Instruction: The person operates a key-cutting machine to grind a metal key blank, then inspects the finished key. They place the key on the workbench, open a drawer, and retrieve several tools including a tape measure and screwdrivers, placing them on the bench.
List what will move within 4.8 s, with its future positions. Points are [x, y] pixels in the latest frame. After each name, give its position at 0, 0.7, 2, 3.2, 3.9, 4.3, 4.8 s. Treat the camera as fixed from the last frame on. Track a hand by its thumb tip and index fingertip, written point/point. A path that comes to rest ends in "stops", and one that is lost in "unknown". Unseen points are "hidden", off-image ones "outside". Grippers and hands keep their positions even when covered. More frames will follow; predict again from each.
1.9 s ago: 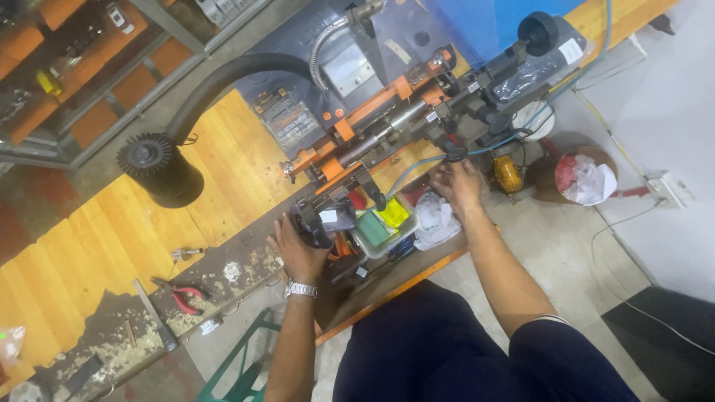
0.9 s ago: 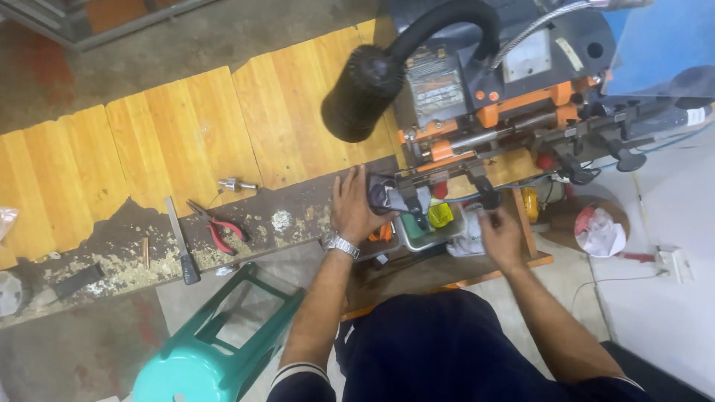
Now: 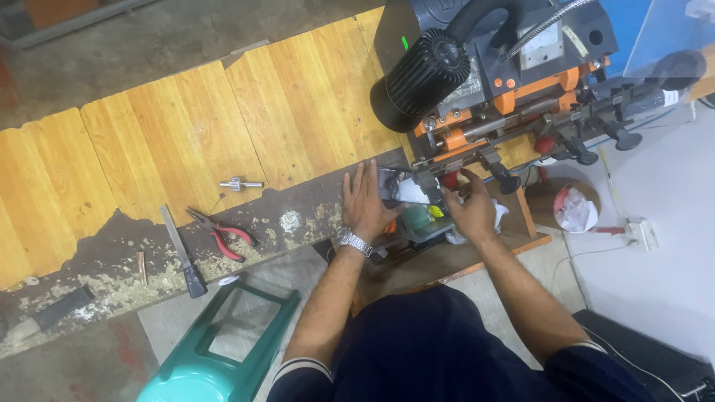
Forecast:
black smartphone: [404, 186] [409, 189] [384, 180] [381, 177] [379, 174] stops
blue charging cable: [485, 181] [497, 177] [517, 175] [503, 179] [483, 185] stops
left hand: [408, 206]/[373, 158] [411, 207]/[372, 160] [373, 199]/[373, 143] [371, 207]/[340, 164] [366, 205]/[340, 173] [362, 197]/[341, 169] [361, 192]/[342, 167]
right hand: [446, 191]/[459, 176] [450, 183]/[458, 176] [450, 182]/[456, 175] [472, 202]/[472, 199] [431, 216]/[434, 217] [426, 191]/[430, 195] [422, 186]/[432, 198]

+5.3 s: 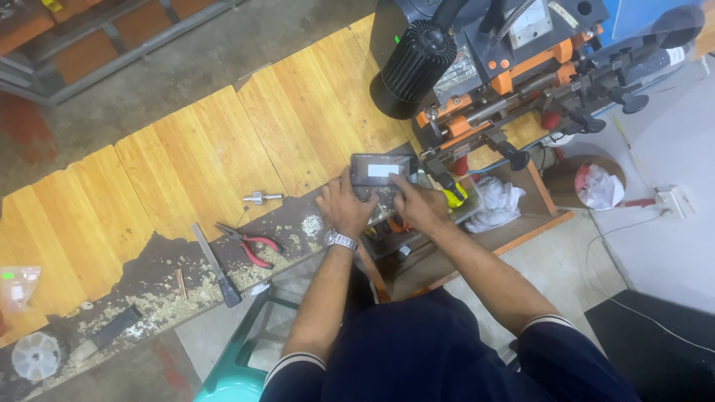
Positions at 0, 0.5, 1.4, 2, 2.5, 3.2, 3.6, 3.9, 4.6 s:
wooden drawer: [460, 229] [460, 229] [460, 229] [460, 229] [460, 229] [460, 229] [460, 229] [460, 229] [449, 215]
left hand: [372, 193]/[347, 168] [373, 194]/[347, 169] [372, 195]/[346, 170] [334, 310]/[331, 295] [320, 346]/[322, 357] [315, 338]/[317, 333] [319, 336]/[319, 331] [318, 338]/[318, 337] [307, 330]/[309, 334]
right hand: [396, 198]/[390, 181] [408, 212]/[412, 194] [392, 183]/[389, 160] [387, 196]/[387, 167] [392, 186]/[396, 157] [385, 198]/[378, 182] [393, 183]/[389, 161] [392, 191]/[385, 175] [429, 230]/[431, 231]

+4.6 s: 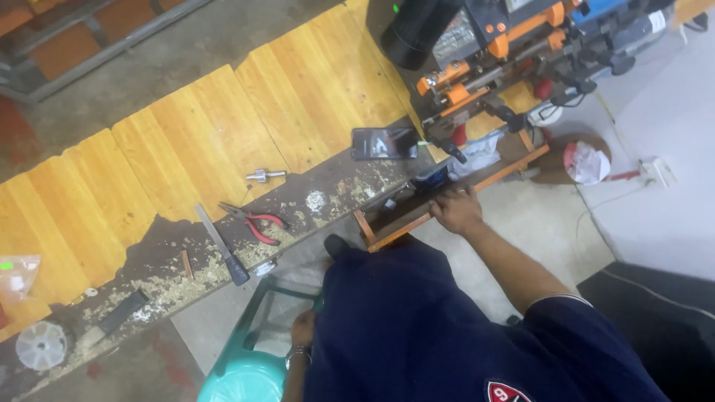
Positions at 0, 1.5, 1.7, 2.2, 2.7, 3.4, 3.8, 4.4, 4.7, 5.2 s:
wooden drawer: [447, 190] [468, 206] stops
clear tool pouch with orange trim: hidden [421, 209] [409, 224] [387, 265] [409, 252] [415, 253] [420, 252] [416, 253] [414, 255] [411, 263]
left hand: [313, 310]/[315, 314] [381, 347]/[375, 347] [372, 304]/[362, 303] [394, 261]/[382, 247] [403, 274]/[392, 248] [410, 277]/[397, 248] [419, 279]/[402, 244] [415, 284]/[399, 243] [410, 288]/[398, 244] [401, 298]/[393, 247]
right hand: [430, 201]/[432, 204] [422, 225]/[427, 220] [429, 252]/[428, 243] [415, 288]/[410, 276] [436, 252]/[420, 237] [431, 261]/[417, 230] [426, 273]/[423, 226] [432, 258]/[417, 223] [430, 258]/[419, 226] [425, 266]/[412, 232]

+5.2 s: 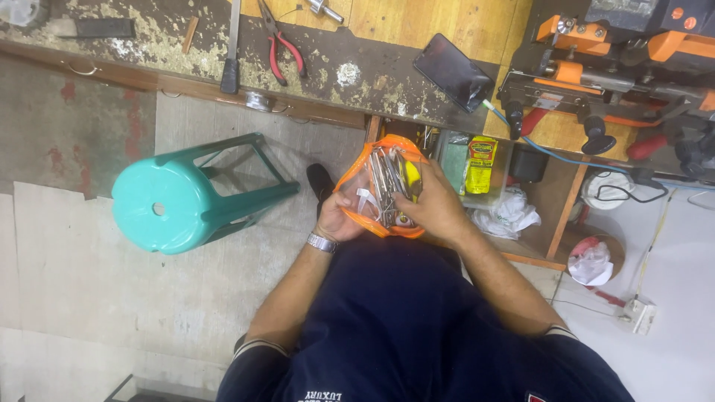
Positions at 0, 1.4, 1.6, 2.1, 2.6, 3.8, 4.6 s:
clear tool pouch with orange trim: [385, 188] [392, 187] [391, 189] [391, 191] [389, 190] [373, 67] outside
left hand: [352, 204]/[383, 160] [404, 198]/[384, 164] [395, 197]/[382, 169] [389, 198]/[381, 180] [386, 197]/[380, 180] [389, 56]/[359, 31] [413, 68]/[392, 30]
right hand: [396, 195]/[411, 158] [412, 200]/[402, 166] [415, 197]/[406, 169] [428, 191]/[414, 171] [422, 191]/[410, 171] [443, 207]/[439, 193] [455, 172]/[461, 170]

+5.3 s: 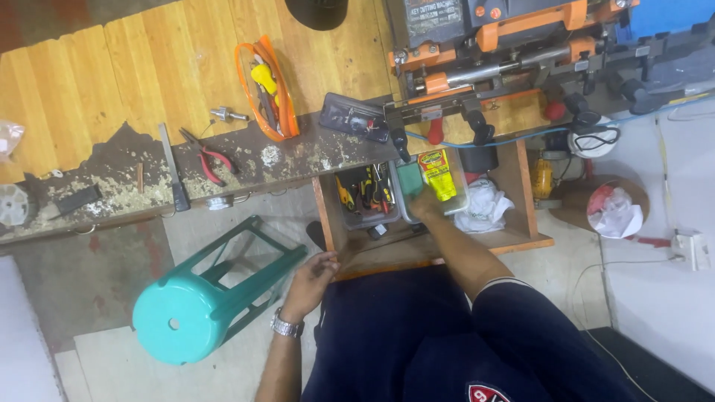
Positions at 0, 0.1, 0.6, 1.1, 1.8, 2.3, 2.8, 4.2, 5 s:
green rectangular block: [410, 181] [408, 180] [413, 186] [431, 206] [341, 249] [347, 252] [341, 249] [327, 259] [330, 256]
yellow packet with red label: [438, 175] [438, 175] [438, 175] [438, 175] [435, 172] [412, 177] [386, 187] [439, 165] [439, 165]
yellow packet with white printed back: hidden hidden hidden [411, 189] [411, 189] [411, 189] [411, 189] [411, 189] [464, 177]
left hand: [335, 266]/[336, 253] [333, 267]/[334, 254] [322, 282]/[323, 270] [340, 257]/[338, 249] [350, 235]/[348, 240] [358, 235]/[352, 246] [349, 238]/[346, 236] [334, 244]/[331, 253] [339, 241]/[337, 248]
right hand: [408, 196]/[419, 188] [410, 194]/[417, 188] [418, 187]/[424, 185] [436, 212]/[438, 206] [441, 181]/[442, 193] [417, 188]/[419, 191] [402, 203]/[403, 203] [417, 200]/[434, 194] [461, 191]/[472, 188]

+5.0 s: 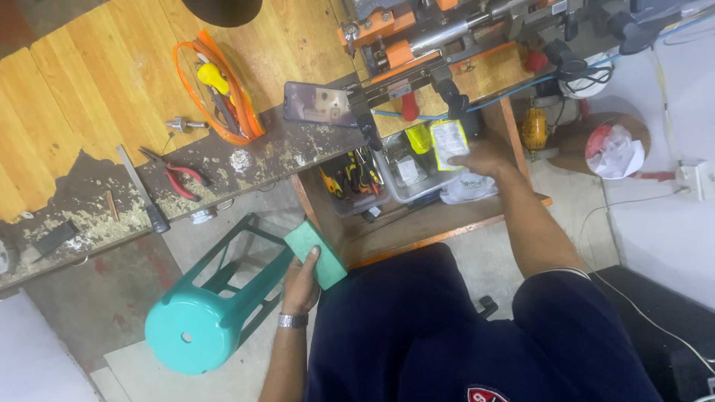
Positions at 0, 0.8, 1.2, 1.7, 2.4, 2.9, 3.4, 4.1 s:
green rectangular block: [315, 255] [312, 263] [310, 268] [311, 265] [322, 256] [376, 217] [396, 168] [394, 162]
yellow packet with white printed back: [449, 144] [444, 145] [413, 149] [399, 162] [404, 167] [407, 172] hidden hidden
left hand: [321, 240]/[321, 244] [315, 250]/[316, 254] [312, 254]/[313, 257] [313, 252]/[314, 257] [328, 240]/[325, 240] [382, 208]/[368, 206] [328, 252]/[330, 244] [322, 342]/[316, 344]
right hand: [446, 161]/[458, 155] [437, 168]/[449, 160] [411, 167]/[424, 158] [400, 182]/[419, 177] [402, 169]/[410, 153] [374, 226]/[381, 210] [396, 173]/[409, 166] [412, 163]/[412, 162]

